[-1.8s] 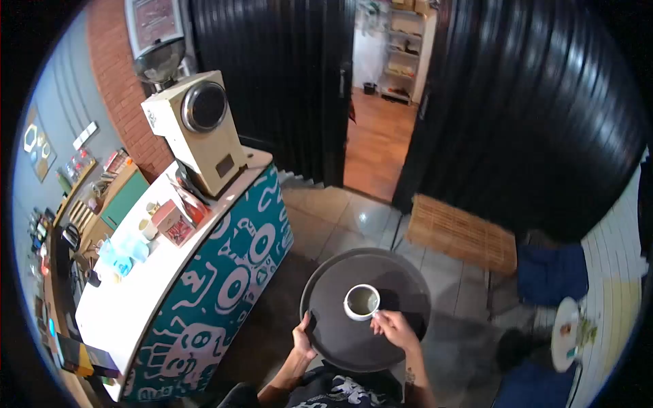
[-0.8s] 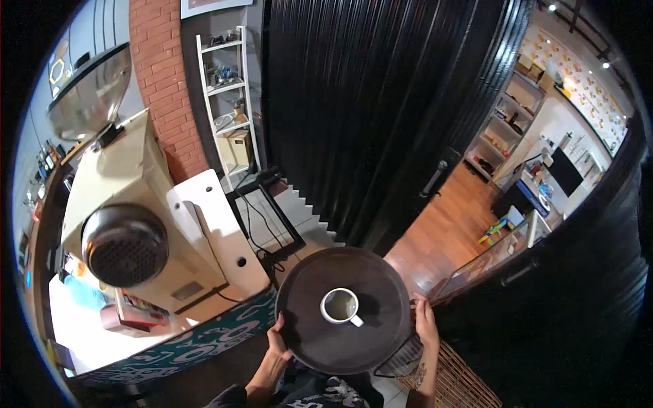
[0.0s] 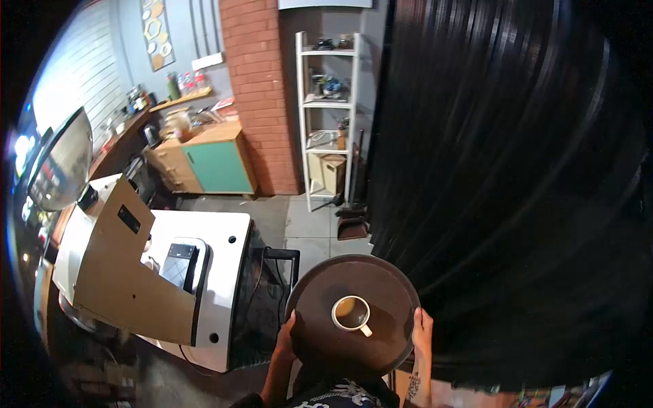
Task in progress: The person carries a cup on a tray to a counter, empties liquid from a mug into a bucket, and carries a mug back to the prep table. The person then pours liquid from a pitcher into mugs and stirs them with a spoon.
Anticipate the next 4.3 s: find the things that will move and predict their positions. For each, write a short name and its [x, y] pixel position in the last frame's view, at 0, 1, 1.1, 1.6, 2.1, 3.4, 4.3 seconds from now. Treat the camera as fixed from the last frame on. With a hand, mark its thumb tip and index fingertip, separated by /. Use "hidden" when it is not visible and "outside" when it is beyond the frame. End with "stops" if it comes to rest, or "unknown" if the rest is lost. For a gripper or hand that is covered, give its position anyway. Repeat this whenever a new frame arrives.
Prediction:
round dark serving tray: [353, 315] [325, 176] [314, 170] [267, 144] [226, 146] [217, 140] [200, 126]
white mug with dark interior: [351, 313] [324, 169] [313, 163] [265, 140] [222, 143] [210, 128] [198, 139]
left hand: [291, 312]/[307, 311] [286, 171]/[293, 180] [276, 169]/[283, 176] [241, 155]/[250, 159] [201, 152]/[209, 157] [199, 144]/[200, 156] [192, 115]/[191, 117]
right hand: [418, 309]/[411, 315] [364, 162]/[365, 170] [350, 151]/[350, 159] [287, 122]/[286, 126] [245, 131]/[244, 132] [213, 128]/[214, 130] [197, 140]/[198, 141]

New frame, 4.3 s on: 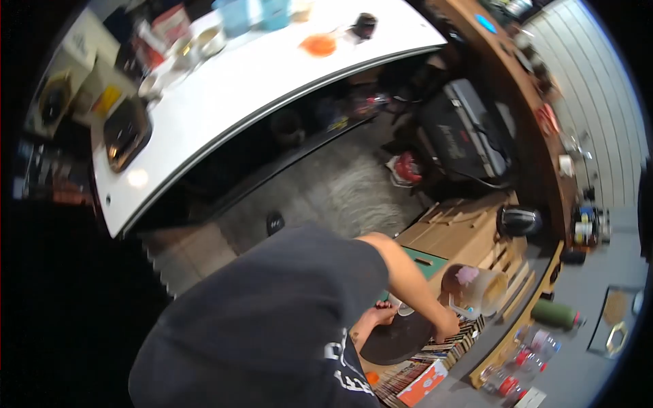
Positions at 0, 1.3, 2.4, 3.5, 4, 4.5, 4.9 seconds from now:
round dark serving tray: [398, 333] [383, 316] hidden hidden hidden hidden hidden
white mug with dark interior: [401, 305] [350, 133] [255, 67] [149, 105] stops
left hand: [434, 338]/[439, 332] [410, 223]/[413, 216] [177, 82]/[183, 82] [154, 57]/[157, 55] [232, 35]/[232, 39] [180, 54]/[182, 61] [206, 55]/[208, 62]
right hand: [401, 302]/[396, 302] [356, 145]/[351, 153] [261, 74]/[268, 80] [158, 105]/[160, 111] [184, 104]/[184, 98] [203, 97]/[208, 100] [214, 84]/[211, 90]

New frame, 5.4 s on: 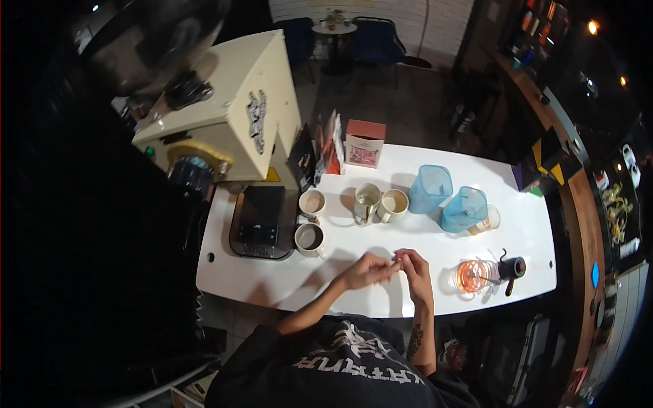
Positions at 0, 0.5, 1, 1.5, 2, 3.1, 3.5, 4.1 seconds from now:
left hand: [392, 271]/[389, 279] [387, 275]/[381, 286] [377, 259]/[373, 280] [358, 236]/[381, 270] [363, 238]/[382, 269] [340, 237]/[370, 232] [349, 236]/[380, 240] [339, 231]/[379, 237]
right hand: [406, 254]/[397, 257] [366, 263]/[363, 269] [369, 243]/[364, 249] [345, 261]/[356, 275] [353, 263]/[360, 269] [332, 296]/[344, 268] [334, 305]/[347, 274] [336, 297]/[348, 270]

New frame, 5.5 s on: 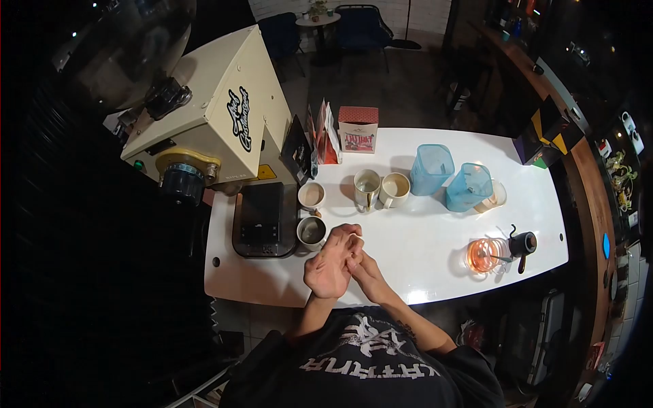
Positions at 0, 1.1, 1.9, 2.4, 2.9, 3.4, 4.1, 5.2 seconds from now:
white mug with dark interior: [311, 233] [311, 233] [311, 233] [311, 233] [311, 233] [311, 233] [315, 229] [313, 219]
left hand: [313, 255]/[352, 228] [308, 241]/[352, 224] [328, 248]/[356, 255] [330, 259]/[362, 274] [375, 274]/[373, 272] [339, 249]/[339, 235] [324, 236]/[311, 209] [327, 213]/[306, 207]
right hand: [348, 262]/[339, 250] [358, 251]/[346, 256] [352, 249]/[337, 252] [368, 232]/[334, 254] [337, 246]/[337, 266] [377, 235]/[372, 228] [380, 241]/[373, 236] [382, 219]/[389, 211]

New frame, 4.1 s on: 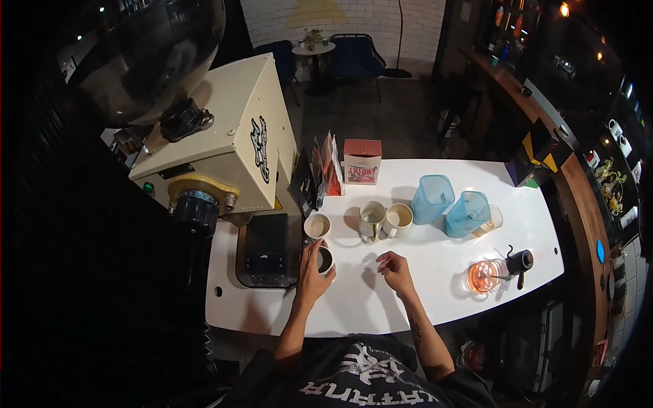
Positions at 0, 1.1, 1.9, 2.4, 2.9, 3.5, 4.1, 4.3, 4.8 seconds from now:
gray-green mug with gold handle: [371, 217] [371, 217] [373, 218] [398, 257] [421, 271] [426, 268] [440, 266] stops
cream mug: [398, 218] [398, 218] [406, 227] [435, 267] [450, 280] [456, 271] [464, 267] stops
left hand: [333, 267]/[320, 240] [335, 244]/[314, 239] [377, 239]/[377, 242] [397, 277]/[396, 285] [417, 292]/[413, 299] [417, 289]/[414, 289] [451, 281]/[453, 250] [448, 277]/[450, 252] [450, 270]/[451, 250]
right hand: [387, 270]/[380, 265] [387, 249]/[394, 241] [403, 244]/[406, 246] [424, 287]/[427, 287] [439, 302]/[441, 301] [453, 294]/[456, 290] [477, 266]/[477, 263] [480, 245]/[483, 238] [468, 220]/[471, 211]

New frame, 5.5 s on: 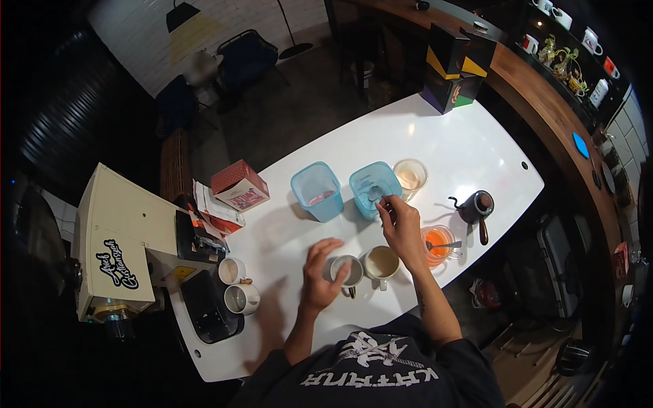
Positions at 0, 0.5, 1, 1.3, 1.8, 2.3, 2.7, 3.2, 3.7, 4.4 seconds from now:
blue plastic container with pink contents: [317, 191] [321, 191] [323, 197] [335, 211] [339, 213] [343, 215] [342, 215] [342, 215] [342, 215] [326, 198]
blue plastic container: [375, 190] [384, 201] [382, 202] [382, 200] [380, 195] [367, 189] stops
metal spoon: [380, 200] [385, 211] [384, 212] [381, 210] [380, 216] [378, 204] [376, 207] [375, 205] hidden hidden
left hand: [348, 263]/[341, 245] [352, 207]/[334, 171] [345, 210]/[326, 170] [351, 228]/[341, 186] unknown
right hand: [381, 205]/[383, 205] [396, 232]/[395, 223] [397, 233]/[396, 216] [392, 231]/[391, 212] [391, 224]/[389, 215] [403, 224]/[399, 212] [402, 225]/[396, 217] [397, 226]/[395, 211] [398, 234]/[403, 204] [481, 255]/[488, 237]

